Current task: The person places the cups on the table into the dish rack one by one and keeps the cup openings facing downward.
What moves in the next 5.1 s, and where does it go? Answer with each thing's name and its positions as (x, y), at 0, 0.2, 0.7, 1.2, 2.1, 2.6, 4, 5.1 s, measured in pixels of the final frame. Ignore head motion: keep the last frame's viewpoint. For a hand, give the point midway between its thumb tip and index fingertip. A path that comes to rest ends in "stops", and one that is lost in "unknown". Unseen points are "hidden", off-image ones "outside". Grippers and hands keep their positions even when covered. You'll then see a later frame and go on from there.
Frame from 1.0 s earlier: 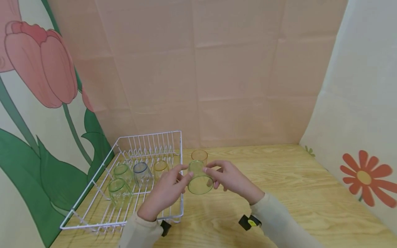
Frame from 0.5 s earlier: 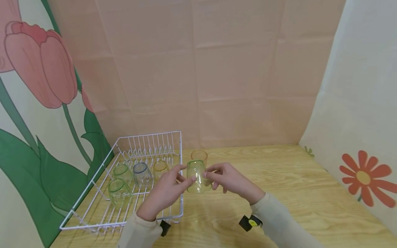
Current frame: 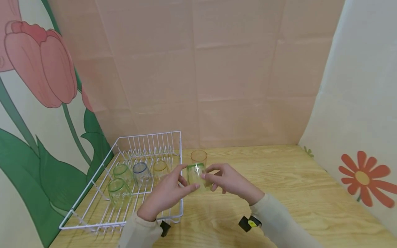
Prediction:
green transparent cup: (197, 177) (197, 178) (198, 180) (198, 183) (198, 184) (197, 182) (196, 185) (184, 182)
left hand: (203, 174) (204, 173) (203, 173) (205, 176) (207, 178) (206, 176) (208, 182) (193, 178)
right hand: (213, 173) (213, 173) (212, 175) (211, 177) (209, 179) (207, 186) (207, 189) (210, 186)

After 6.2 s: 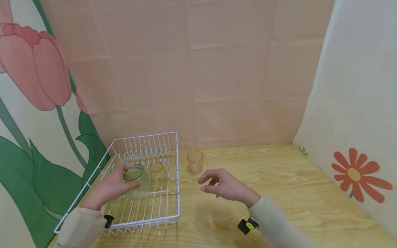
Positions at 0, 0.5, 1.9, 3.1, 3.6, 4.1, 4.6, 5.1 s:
green transparent cup: (136, 182) (136, 186) (136, 190) stops
left hand: (146, 178) (144, 184) (143, 190) (143, 188) (143, 185) (144, 175) (163, 180) (169, 184)
right hand: (210, 186) (211, 186) (207, 191) (207, 194) (207, 186) (208, 167) (214, 157) (211, 157)

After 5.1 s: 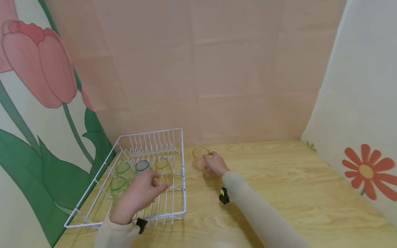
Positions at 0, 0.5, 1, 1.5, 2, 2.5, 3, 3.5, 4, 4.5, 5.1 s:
orange transparent cup: (201, 158) (202, 160) (203, 158) (203, 159) (202, 168) (204, 172) (204, 178) (202, 177) (201, 177) (200, 179) (200, 184)
left hand: (175, 181) (180, 179) (186, 173) (193, 164) (204, 164) (207, 166) (209, 172) (207, 167) (207, 169) (207, 172) (210, 175)
right hand: (217, 154) (219, 157) (221, 155) (222, 157) (219, 166) (221, 162) (219, 165) (217, 166) (217, 170) (215, 174) (213, 176)

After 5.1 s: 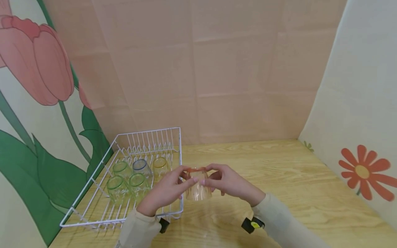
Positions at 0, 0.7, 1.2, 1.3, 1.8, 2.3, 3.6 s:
orange transparent cup: (197, 183) (199, 182) (198, 180) (198, 180) (196, 181) (184, 177) (160, 180)
left hand: (207, 174) (208, 176) (208, 175) (207, 174) (207, 176) (193, 172) (169, 182)
right hand: (211, 176) (211, 174) (210, 180) (209, 181) (208, 182) (211, 183) (212, 188)

